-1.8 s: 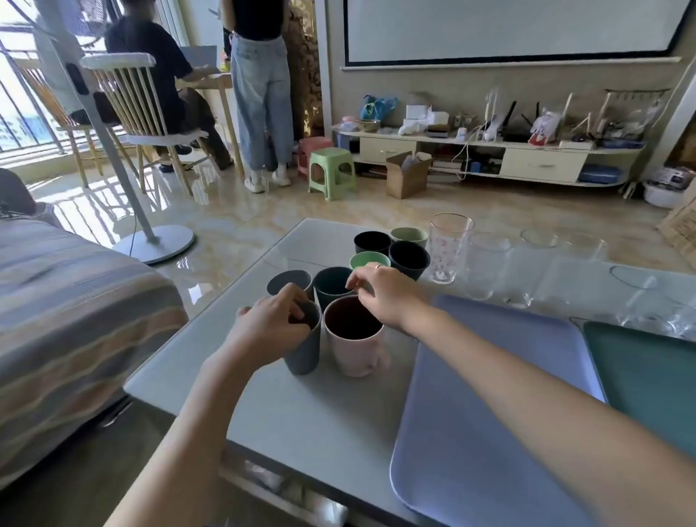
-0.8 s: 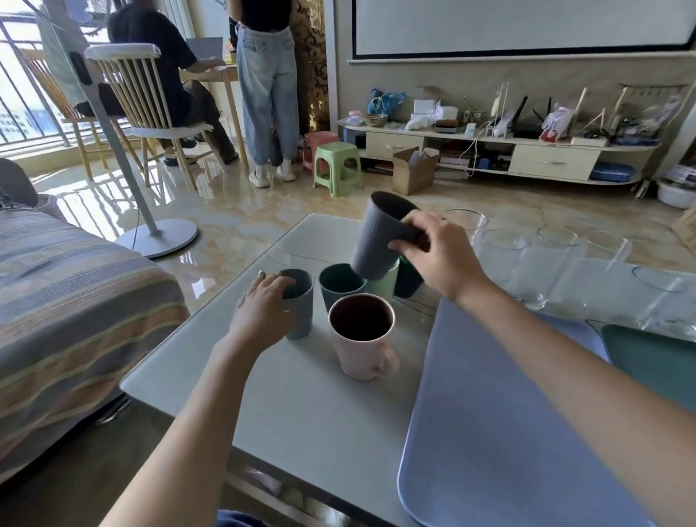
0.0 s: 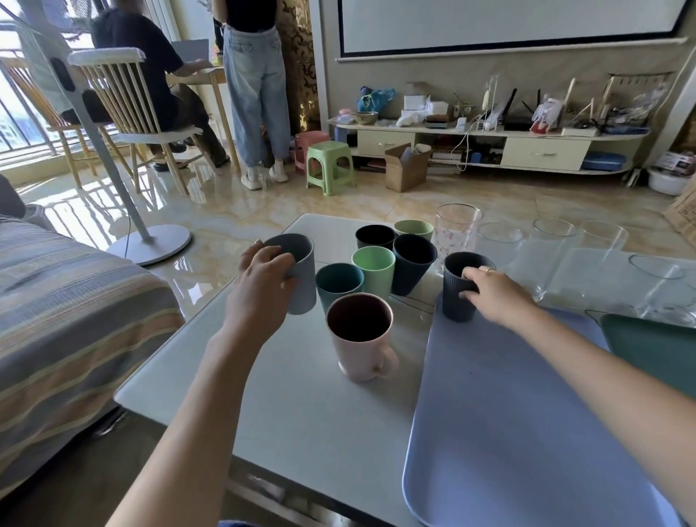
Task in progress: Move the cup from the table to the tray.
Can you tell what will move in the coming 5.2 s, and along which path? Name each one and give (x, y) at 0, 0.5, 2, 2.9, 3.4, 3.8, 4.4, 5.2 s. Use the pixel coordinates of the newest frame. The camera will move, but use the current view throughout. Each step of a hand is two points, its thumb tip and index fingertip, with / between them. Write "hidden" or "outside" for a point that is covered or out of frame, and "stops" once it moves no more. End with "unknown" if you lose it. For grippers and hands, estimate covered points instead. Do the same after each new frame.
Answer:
dark gray ribbed cup: (462, 287) (471, 273) stops
light gray-blue ribbed cup: (296, 274) (329, 243) (468, 320) (470, 309) stops
teal ribbed cup: (338, 284) (338, 284) (327, 283) (496, 307) (463, 366) stops
navy ribbed cup: (411, 264) (411, 264) (411, 264) (411, 264) (411, 264) (411, 264) (404, 266) (442, 266)
mint green cup: (374, 269) (374, 269) (374, 269) (374, 269) (374, 269) (374, 269) (372, 264) (366, 284)
left hand: (290, 274)/(289, 277) (319, 257)/(318, 253) (321, 293)/(312, 299) (479, 303)/(480, 273) (388, 325)/(410, 327) (349, 281)/(380, 279) (381, 279)/(381, 276) (365, 278)/(361, 278)
right hand: (462, 290)/(468, 284) (405, 280)/(413, 237) (454, 363)/(483, 310) (458, 336)/(497, 289) (440, 404)/(468, 359) (487, 324)/(482, 295) (417, 264)/(409, 263) (483, 266)/(470, 254)

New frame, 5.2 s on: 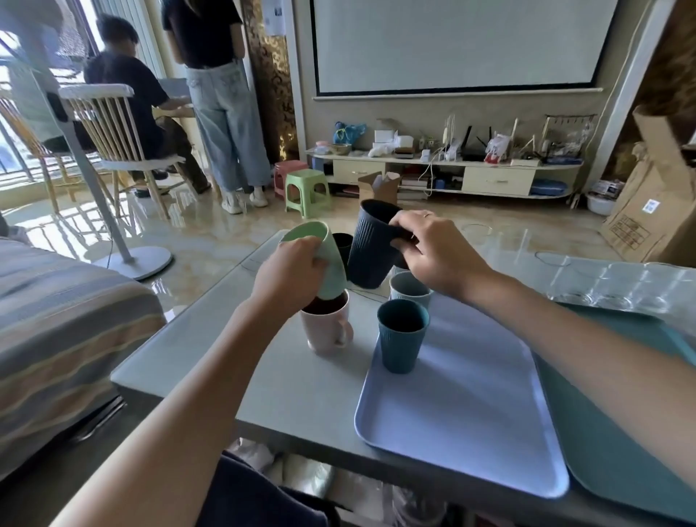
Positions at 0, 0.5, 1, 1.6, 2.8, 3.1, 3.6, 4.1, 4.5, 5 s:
navy ribbed cup: (374, 244) (390, 369) (387, 381) stops
mint green cup: (321, 259) (317, 282) (325, 284) (399, 247) (452, 279) stops
olive green ribbed cup: (370, 237) (370, 237) (370, 237) (370, 237) (370, 237) (370, 237) (363, 246) (360, 229) (422, 206) (465, 309)
black cup: (343, 246) (343, 246) (343, 246) (343, 246) (343, 246) (343, 246) (339, 250) (333, 237) (362, 215) (419, 250)
left hand: (321, 255)/(318, 257) (315, 282)/(312, 286) (327, 283)/(321, 289) (396, 265)/(390, 267) (315, 289)/(319, 281) (313, 285)/(311, 287) (329, 241)/(337, 228) (323, 241)/(324, 242) (347, 223)/(343, 225) (403, 259)/(400, 258)
right hand: (397, 240)/(389, 232) (408, 370)/(400, 369) (390, 395)/(394, 391) (392, 286)/(402, 244) (445, 306)/(470, 281) (471, 277)/(463, 245) (373, 246)/(367, 236) (380, 229)/(370, 235) (442, 209)/(436, 212) (481, 312)/(474, 315)

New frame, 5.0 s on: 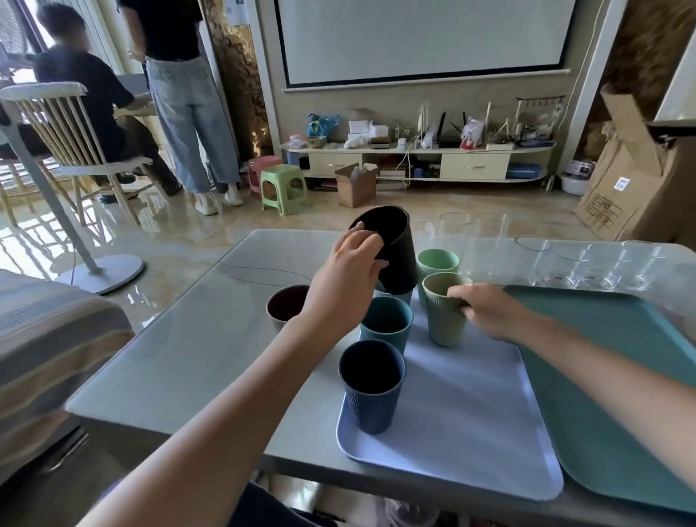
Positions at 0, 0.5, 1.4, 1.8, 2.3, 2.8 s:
olive green ribbed cup: (446, 309) (449, 294) stops
black cup: (390, 249) (432, 263) (442, 340) stops
pink mug: (289, 310) (289, 310) (307, 323) (309, 314) (385, 261) (444, 298)
left hand: (378, 257)/(374, 256) (416, 271)/(415, 264) (312, 320)/(310, 310) (306, 293)/(303, 304) (384, 245)/(388, 241) (448, 285)/(449, 269)
right hand: (464, 306)/(458, 309) (448, 308)/(441, 252) (425, 371)/(450, 325) (460, 409)/(475, 318) (459, 297)/(451, 282) (492, 302)/(481, 334)

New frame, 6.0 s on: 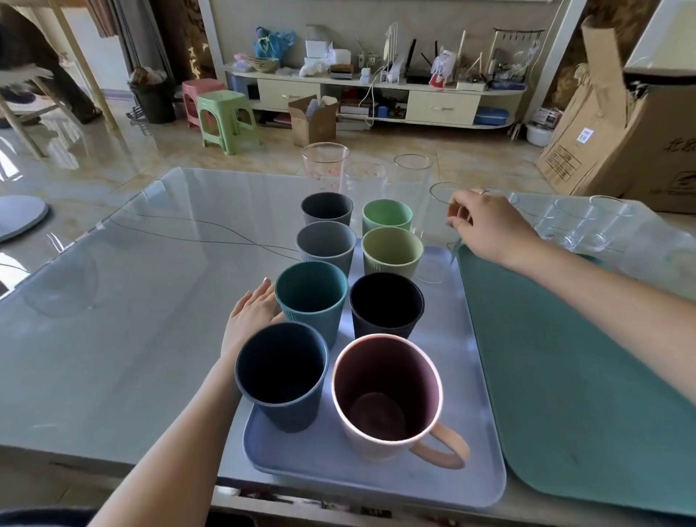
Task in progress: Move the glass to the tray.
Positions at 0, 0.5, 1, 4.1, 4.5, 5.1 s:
tall clear glass: (439, 234) (451, 203) stops
glass with pink pattern: (325, 167) (325, 167) (318, 165) (453, 260) stops
tall clear glass: (409, 183) (409, 183) hidden (404, 181) (404, 180) (423, 75)
right hand: (451, 215)/(451, 217) (451, 170)/(445, 155) (334, 161)/(320, 146) (395, 184)/(409, 171) (406, 179)/(408, 178) (444, 58)/(446, 65)

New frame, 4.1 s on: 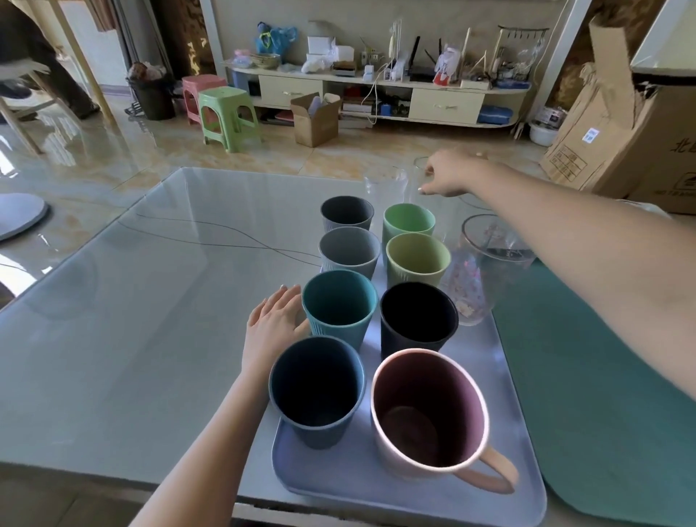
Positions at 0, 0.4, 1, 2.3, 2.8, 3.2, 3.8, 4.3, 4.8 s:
tall clear glass: (425, 185) (425, 184) (463, 77) (519, 351) (513, 330) stops
textured clear glass: (386, 189) (386, 189) (386, 189) (386, 189) (386, 189) (386, 189) (380, 191) (381, 131) (475, 40)
right hand: (418, 188)/(430, 175) (427, 183)/(430, 182) (488, 60)/(488, 68) (551, 339)/(555, 354) (534, 316)/(522, 283) (455, 168)/(436, 168) (380, 192)/(379, 191) (402, 113)/(394, 125) outside

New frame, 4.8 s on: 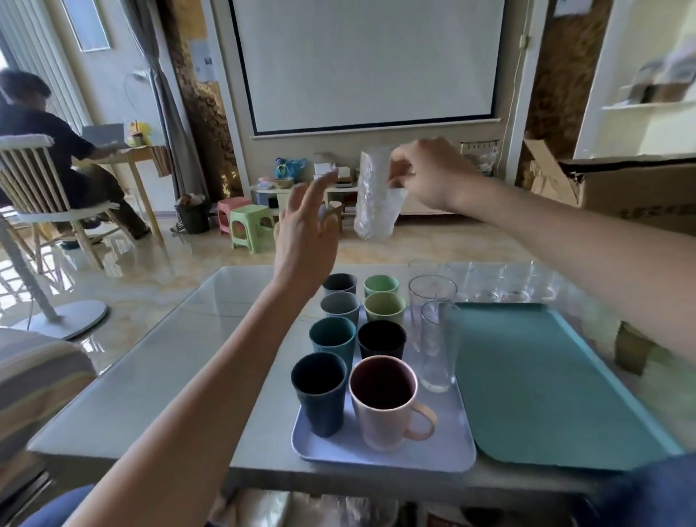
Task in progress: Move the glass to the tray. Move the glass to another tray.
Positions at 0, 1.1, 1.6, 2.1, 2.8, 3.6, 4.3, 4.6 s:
dark gray ribbed cup: (339, 285) (339, 285) (339, 285) (339, 285) (339, 285) (307, 261) (298, 262) (298, 262)
light gray-blue ribbed cup: (339, 308) (339, 308) (339, 308) (339, 308) (339, 308) (305, 276) (296, 278) (296, 278)
teal ribbed cup: (333, 339) (333, 339) (333, 339) (333, 339) (333, 339) (296, 296) (284, 299) (284, 299)
navy ribbed cup: (321, 392) (321, 392) (321, 392) (321, 392) (321, 392) (281, 336) (267, 338) (267, 338)
mint green cup: (382, 286) (382, 286) (382, 286) (382, 286) (382, 286) (341, 260) (334, 261) (334, 261)
olive green ribbed cup: (384, 309) (384, 309) (384, 309) (384, 309) (384, 309) (340, 276) (332, 279) (332, 279)
black cup: (382, 340) (382, 340) (382, 340) (382, 340) (382, 340) (333, 297) (321, 299) (321, 299)
pink mug: (384, 401) (384, 401) (384, 401) (384, 401) (384, 401) (326, 341) (313, 344) (313, 344)
tall clear glass: (424, 271) (424, 271) (424, 271) (424, 271) (424, 271) (373, 246) (366, 247) (366, 247)
glass with pink pattern: (430, 303) (430, 303) (430, 303) (430, 303) (430, 303) (377, 268) (367, 270) (367, 270)
tall clear glass: (439, 347) (439, 347) (439, 347) (439, 347) (439, 347) (378, 288) (366, 290) (366, 290)
textured clear glass: (378, 195) (440, 403) (434, 385) (434, 385) (434, 385) (376, 335) (360, 337) (360, 337)
lavender tray: (382, 375) (382, 375) (382, 375) (381, 373) (367, 358) (332, 328) (322, 331) (322, 331)
left hand: (329, 216)/(331, 171) (446, 385)/(433, 363) (402, 358)/(405, 325) (287, 395)/(286, 395) (289, 387)/(288, 391) (259, 363)/(257, 369) (415, 376)/(403, 384) (467, 375)/(457, 334)
right hand: (399, 178)/(390, 182) (472, 379)/(457, 394) (472, 390)/(468, 357) (465, 467)/(450, 460) (456, 435)/(434, 425) (419, 430)/(398, 406) (538, 363)/(514, 343) (554, 418)/(545, 381)

